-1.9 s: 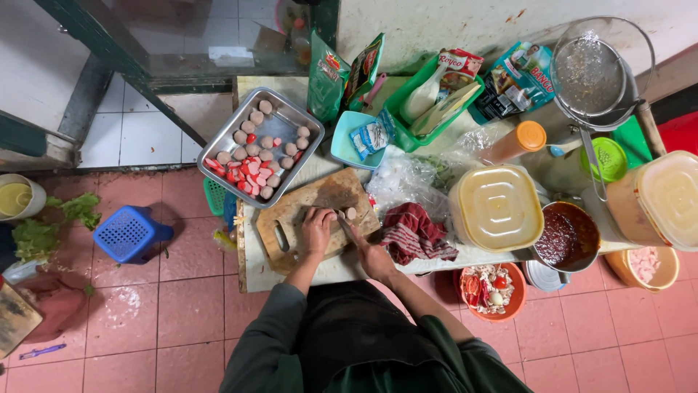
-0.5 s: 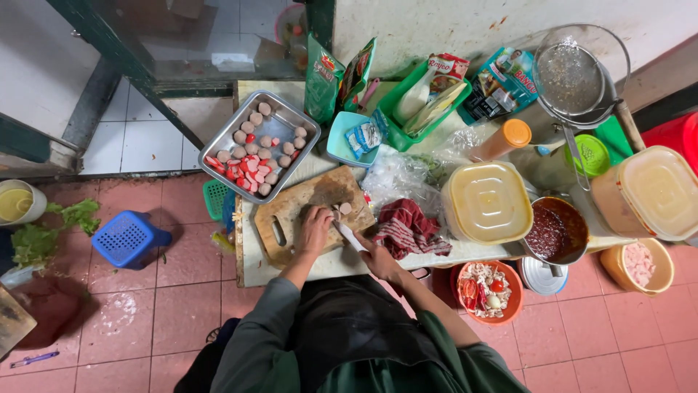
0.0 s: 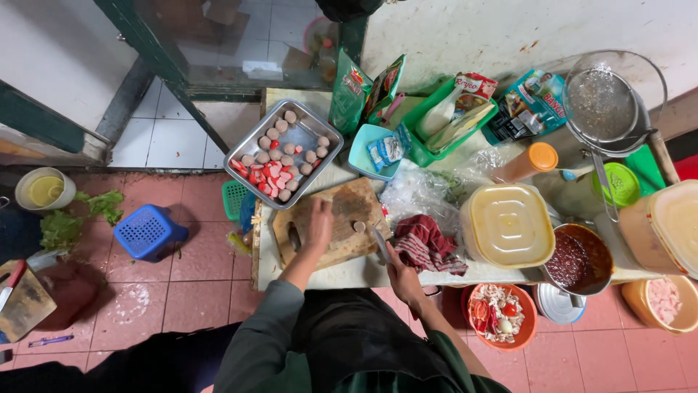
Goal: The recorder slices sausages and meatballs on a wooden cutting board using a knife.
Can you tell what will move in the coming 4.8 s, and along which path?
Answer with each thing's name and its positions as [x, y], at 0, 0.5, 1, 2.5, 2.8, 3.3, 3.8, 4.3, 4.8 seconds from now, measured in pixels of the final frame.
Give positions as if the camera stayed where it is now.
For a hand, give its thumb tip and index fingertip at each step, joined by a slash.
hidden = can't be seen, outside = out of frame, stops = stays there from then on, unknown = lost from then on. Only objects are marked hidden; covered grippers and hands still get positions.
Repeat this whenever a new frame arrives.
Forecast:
red-handled kitchen knife: [384, 248] [393, 243] [370, 239] [364, 241] [381, 235] [381, 232] [388, 233] [387, 238] [376, 234]
gray-brown meatball: [325, 204] [362, 221] [340, 228] [352, 227] [363, 222] [361, 220] [361, 221] [362, 220] [284, 160]
left hand: [329, 212]/[330, 207] [367, 238]/[371, 229] [343, 234]/[343, 226] [350, 232]/[349, 229] [366, 229]/[361, 215] [360, 215]/[363, 212] [369, 225]/[364, 217] [361, 227]/[367, 215] [310, 171]/[307, 156]
right hand: [388, 265]/[388, 240] [395, 264]/[401, 237] [377, 261]/[376, 234] [373, 258]/[369, 231] [389, 258]/[386, 233] [386, 251]/[387, 226] [390, 250]/[391, 229] [388, 251]/[392, 229] [376, 248]/[382, 226]

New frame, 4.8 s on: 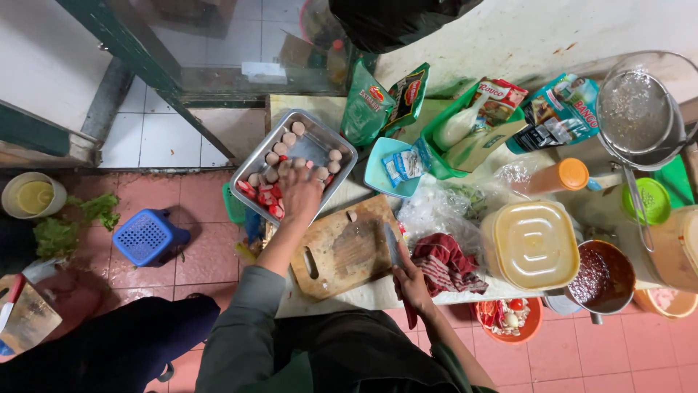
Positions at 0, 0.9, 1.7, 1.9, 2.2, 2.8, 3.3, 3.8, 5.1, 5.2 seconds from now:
red-handled kitchen knife: [395, 252] [388, 248] [390, 248] [390, 247] [392, 248] [390, 253] [384, 244] [363, 242] stops
gray-brown meatball: [297, 176] [255, 175] hidden hidden hidden hidden hidden hidden hidden hidden
gray-brown meatball: hidden hidden [256, 173] [256, 173] [256, 173] [261, 171] [332, 205] [340, 227] [347, 224] [346, 226]
left hand: [325, 187]/[321, 171] [271, 167]/[268, 163] [332, 203]/[329, 196] [331, 201]/[327, 196] [330, 183]/[330, 177] [268, 180]/[268, 166] [335, 211]/[328, 199] [347, 228]/[342, 220] stops
right hand: [396, 268]/[400, 243] [387, 266]/[392, 239] [390, 267]/[396, 241] [391, 266]/[395, 241] [393, 268]/[398, 242] [390, 268]/[394, 242] [390, 268]/[393, 241] [374, 265]/[367, 237] stops

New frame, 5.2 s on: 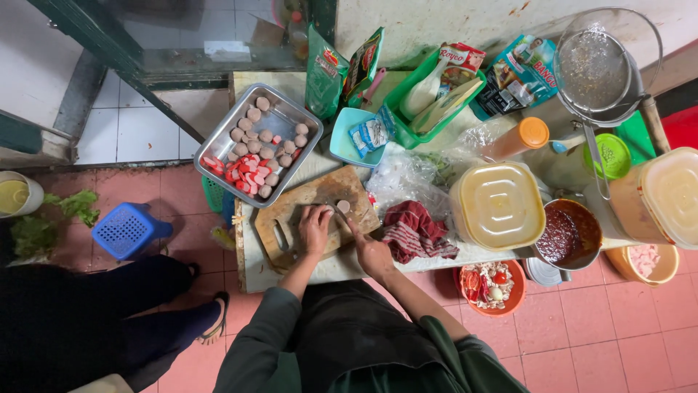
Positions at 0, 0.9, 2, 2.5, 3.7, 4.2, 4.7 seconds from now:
red-handled kitchen knife: [350, 224] [344, 223] [354, 237] [353, 223] [349, 229] [380, 231] [373, 228]
gray-brown meatball: [329, 211] [328, 211] [355, 188] [338, 210] [342, 216] [360, 209] [354, 195]
left hand: [329, 212]/[325, 206] [327, 213]/[327, 210] [363, 202]/[362, 192] [336, 211]/[332, 206] [337, 214]/[335, 214] [359, 215]/[355, 191] [352, 196]/[354, 191]
right hand: [359, 243]/[351, 217] [362, 249]/[350, 220] [363, 247]/[353, 221] [367, 248]/[359, 218] [361, 252]/[352, 221] [379, 256]/[383, 228] [377, 255]/[382, 227]

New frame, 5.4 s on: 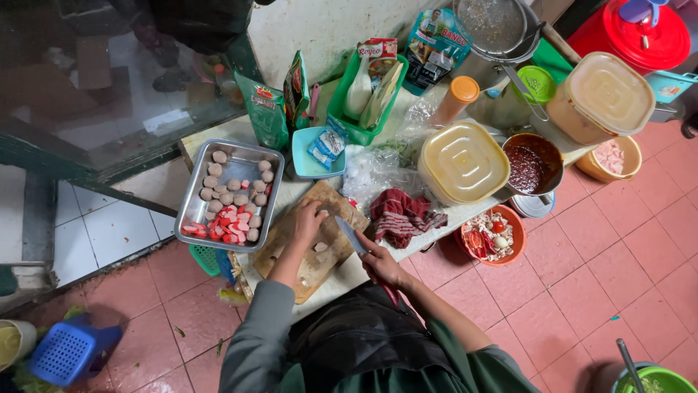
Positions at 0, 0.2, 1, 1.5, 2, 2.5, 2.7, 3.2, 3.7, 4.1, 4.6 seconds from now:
red-handled kitchen knife: [352, 237] [355, 238] [337, 248] [323, 254] [321, 238] [312, 239] [309, 239] [320, 241] stops
gray-brown meatball: [322, 212] [322, 208] [220, 225] [183, 222] stops
gray-brown meatball: hidden hidden hidden [197, 198] [302, 232] [297, 236] [299, 234] stops
left hand: [322, 211]/[320, 205] [323, 207]/[322, 207] [244, 227]/[240, 219] [216, 206]/[199, 200] [304, 233]/[299, 227] [302, 233]/[296, 231] [301, 233]/[296, 231] [303, 233]/[297, 230] stops
right hand: [360, 257]/[354, 232] [363, 258]/[358, 233] [345, 266]/[341, 240] [338, 269]/[328, 243] [332, 259]/[323, 233] [331, 263]/[316, 236] [326, 259]/[311, 235] [334, 262]/[324, 237] [329, 260]/[316, 235] [339, 265]/[324, 240] [327, 259]/[316, 234]

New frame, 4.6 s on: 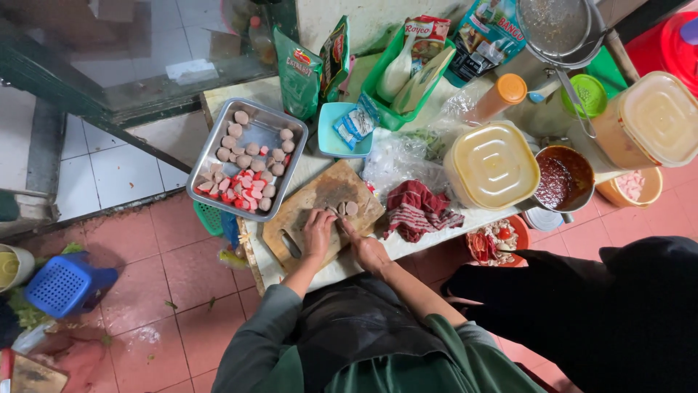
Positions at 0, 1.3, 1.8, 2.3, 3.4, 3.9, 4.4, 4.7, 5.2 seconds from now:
gray-brown meatball: [332, 213] [335, 210] [336, 212] [335, 211] [357, 204] stops
gray-brown meatball: [265, 204] [265, 204] [265, 204] [265, 204] [272, 204] [337, 213] stops
left hand: [333, 215]/[332, 213] [334, 213]/[331, 206] [336, 212]/[331, 209] [336, 212]/[332, 212] [276, 208]/[273, 197] [340, 218]/[336, 208] [336, 218]/[331, 213] stops
right hand: [354, 243]/[347, 216] [365, 247]/[355, 220] [364, 248]/[354, 221] [360, 241]/[349, 215] [365, 247]/[355, 221] [367, 247]/[361, 218] [364, 251]/[352, 223] stops

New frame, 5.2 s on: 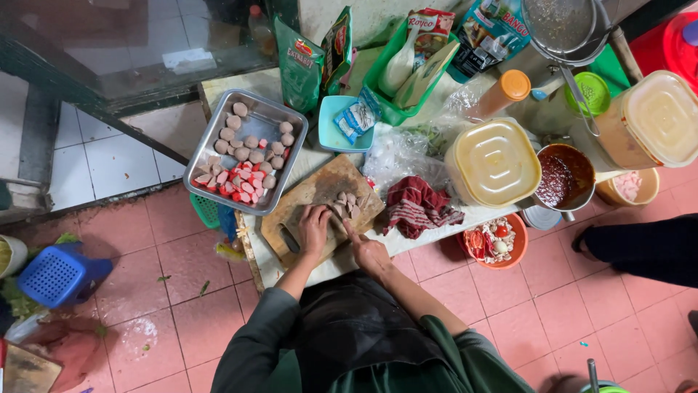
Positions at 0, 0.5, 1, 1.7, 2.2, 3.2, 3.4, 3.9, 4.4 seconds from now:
gray-brown meatball: [327, 211] [327, 213] [326, 212] [330, 197] [329, 203] [338, 204] [336, 207] [334, 206] [339, 193]
left hand: [327, 210]/[325, 206] [326, 214]/[326, 212] [327, 215]/[326, 213] [332, 202]/[331, 198] [328, 213]/[330, 206] [337, 206]/[333, 204] [334, 207]/[333, 205] [335, 208]/[331, 209] [284, 181]/[287, 168]

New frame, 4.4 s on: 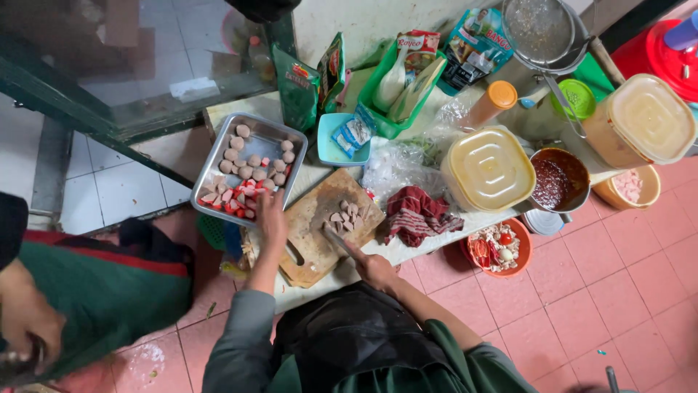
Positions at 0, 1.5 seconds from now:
gray-brown meatball: [270, 195] [320, 226]
left hand: [283, 206]/[286, 194] [323, 229]/[316, 226]
right hand: [359, 265]/[349, 239] [344, 257]/[332, 229]

